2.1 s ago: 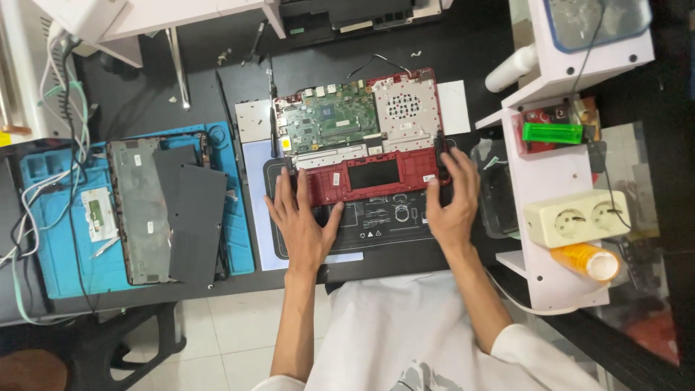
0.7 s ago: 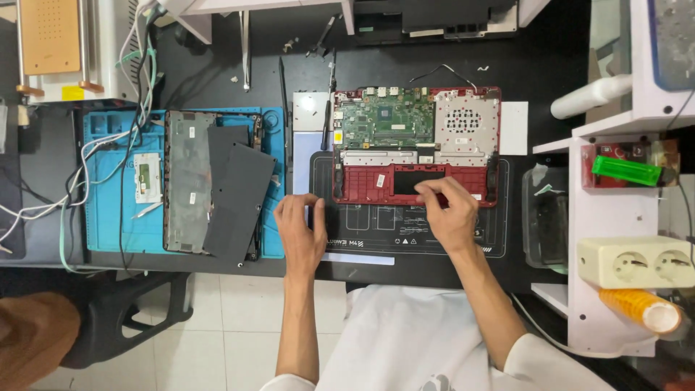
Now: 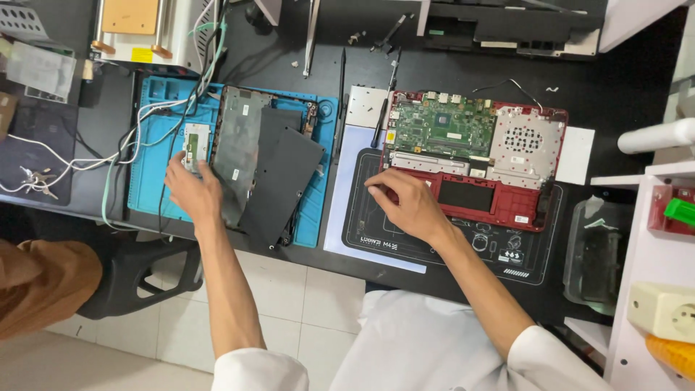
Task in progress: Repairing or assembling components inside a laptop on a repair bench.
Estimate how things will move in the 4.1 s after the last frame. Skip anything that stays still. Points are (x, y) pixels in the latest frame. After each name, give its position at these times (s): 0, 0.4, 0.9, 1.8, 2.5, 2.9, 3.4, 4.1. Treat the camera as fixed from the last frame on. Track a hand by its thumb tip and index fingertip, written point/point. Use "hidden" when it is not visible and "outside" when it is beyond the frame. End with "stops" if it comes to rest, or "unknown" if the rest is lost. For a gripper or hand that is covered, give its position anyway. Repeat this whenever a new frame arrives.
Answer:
silver touchpad module with green circuit board: (195, 147) (195, 147) (194, 153) (365, 195) (449, 181) (441, 181) (436, 248) (443, 237)
left hand: (204, 163)/(183, 153) (196, 164)/(162, 155) (200, 169)/(176, 166) (346, 188)/(348, 186) (431, 178)/(435, 165) (423, 178)/(426, 168) (432, 219)/(443, 216) (434, 229)/(437, 218)
right hand: (372, 191)/(369, 185) (367, 193)/(364, 187) (356, 196)/(353, 188) (390, 204)/(385, 174) (504, 210)/(513, 179) (496, 232)/(498, 214) (492, 232)/(502, 217) (501, 230)/(511, 215)

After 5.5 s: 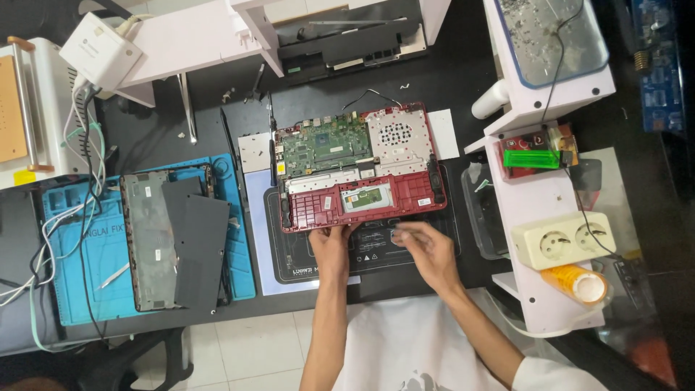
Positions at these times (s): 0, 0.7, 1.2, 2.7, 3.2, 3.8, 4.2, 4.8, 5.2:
left hand: (339, 212)/(345, 207) (336, 219)/(344, 212) (337, 222)/(340, 213) (338, 225)/(340, 215) (336, 224)/(339, 214) (334, 226)/(337, 205) (337, 224)/(340, 204) (339, 222)/(343, 204) (331, 225)/(341, 208)
right hand: (405, 235)/(400, 232) (417, 204)/(398, 189) (415, 199)/(396, 186) (415, 201)/(399, 189) (410, 202)/(394, 190) (406, 203)/(392, 190) stops

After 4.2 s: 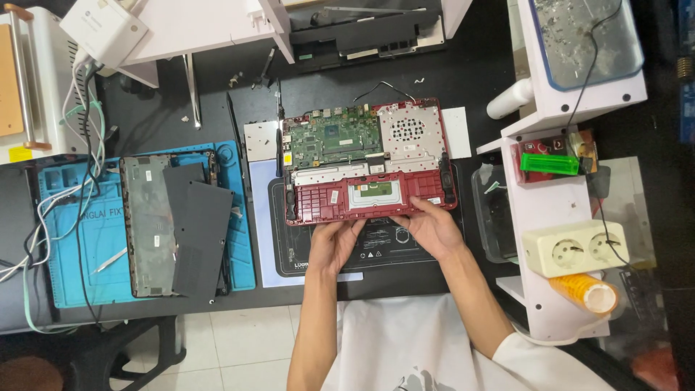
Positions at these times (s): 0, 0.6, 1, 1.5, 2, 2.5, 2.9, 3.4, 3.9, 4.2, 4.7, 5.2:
black-handled screwdriver: (279, 127) (279, 127) (279, 127) (279, 127) (279, 127) (279, 127) (279, 127) (279, 127) (279, 127) (272, 129) (309, 176) (369, 207)
left hand: (342, 215)/(345, 195) (344, 213)/(348, 196) (336, 216)/(346, 199) (339, 234)/(345, 235) (365, 221)/(364, 205) (365, 222)/(364, 206) (372, 222)/(366, 206) (362, 217)/(362, 206) (278, 154)/(268, 153) (274, 158)/(267, 159) (290, 210)/(287, 204) (347, 229)/(346, 222)
right hand: (415, 198)/(402, 182) (413, 196)/(400, 182) (410, 199)/(400, 184) (406, 209)/(398, 194) (411, 216)/(402, 201) (420, 238)/(405, 239) (392, 221)/(390, 197) (389, 215)/(389, 196) (386, 216)/(386, 197) (385, 216)/(385, 197) (385, 215)/(387, 194) (394, 201)/(397, 189)

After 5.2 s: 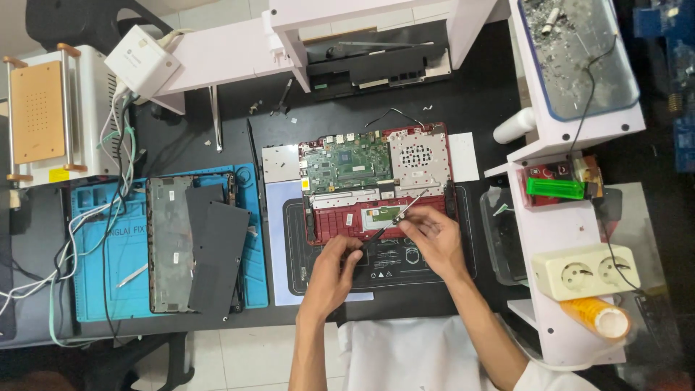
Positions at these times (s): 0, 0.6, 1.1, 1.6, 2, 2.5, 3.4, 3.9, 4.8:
black-handled screwdriver: (380, 231) (382, 234) (383, 236) (377, 231) (375, 236) (373, 240) (354, 237) (356, 235) (363, 231)
left hand: (359, 253)/(358, 246) (362, 253)/(358, 245) (364, 255)/(356, 244) (351, 250)/(345, 243) (350, 251)/(351, 246) (358, 253)/(355, 247) (322, 248)/(319, 243) (327, 245)/(323, 242) (343, 242)/(339, 234)
right hand: (405, 226)/(407, 214) (408, 225)/(407, 217) (408, 228)/(406, 222) (401, 235)/(413, 198) (396, 235)/(395, 225) (404, 229)/(407, 225) (413, 220)/(413, 210) stops

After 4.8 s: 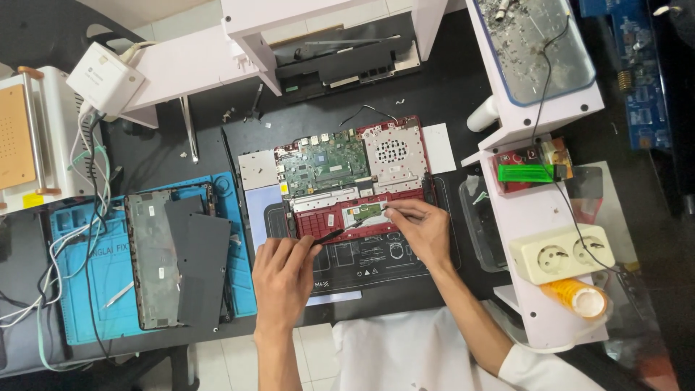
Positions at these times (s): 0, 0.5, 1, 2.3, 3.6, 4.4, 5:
black-handled screwdriver: (337, 232) (336, 229) (336, 231) (334, 201) (365, 194) (363, 192) (352, 190)
left hand: (316, 245)/(311, 238) (318, 239)/(311, 232) (318, 240)/(311, 233) (317, 216)/(322, 200) (350, 206)/(346, 194) (353, 220)/(342, 205) (334, 213)/(338, 198)
right hand: (389, 214)/(390, 204) (388, 212)/(388, 204) (388, 212)/(388, 203) (371, 219)/(369, 200) (373, 223)/(373, 205) (372, 221)/(370, 201) (370, 220)/(369, 200)

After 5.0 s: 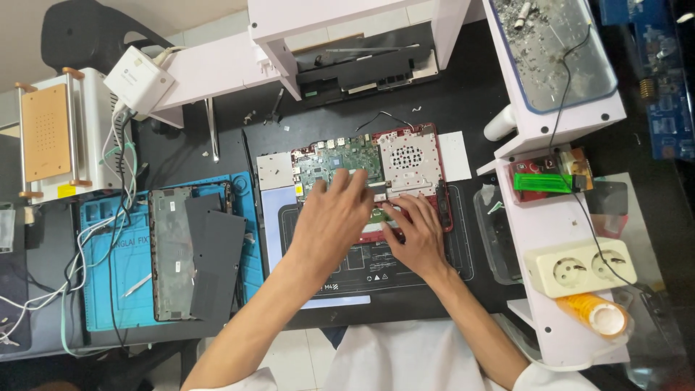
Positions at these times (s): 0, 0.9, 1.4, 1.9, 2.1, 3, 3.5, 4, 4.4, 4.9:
black-handled screwdriver: (369, 193) (330, 237) (332, 238) (332, 243) (332, 244) (329, 251) (332, 245) (335, 244) (336, 243) (329, 245)
left hand: (350, 215)/(355, 201) (324, 237)/(319, 239) (330, 240)/(325, 237) (330, 247)/(325, 243) (330, 249)/(325, 245) (329, 254)/(323, 252) (332, 249)/(325, 247) (333, 248)/(326, 249) (333, 247)/(327, 245) (307, 252)/(305, 254)
right hand: (385, 224)/(385, 205) (393, 220)/(385, 212) (379, 235)/(366, 226) (367, 247)/(366, 234) (368, 247)/(366, 236) (367, 251)/(365, 242) (366, 245)/(365, 236) (367, 242)/(366, 235) (367, 239)/(370, 235) (402, 218)/(398, 216)

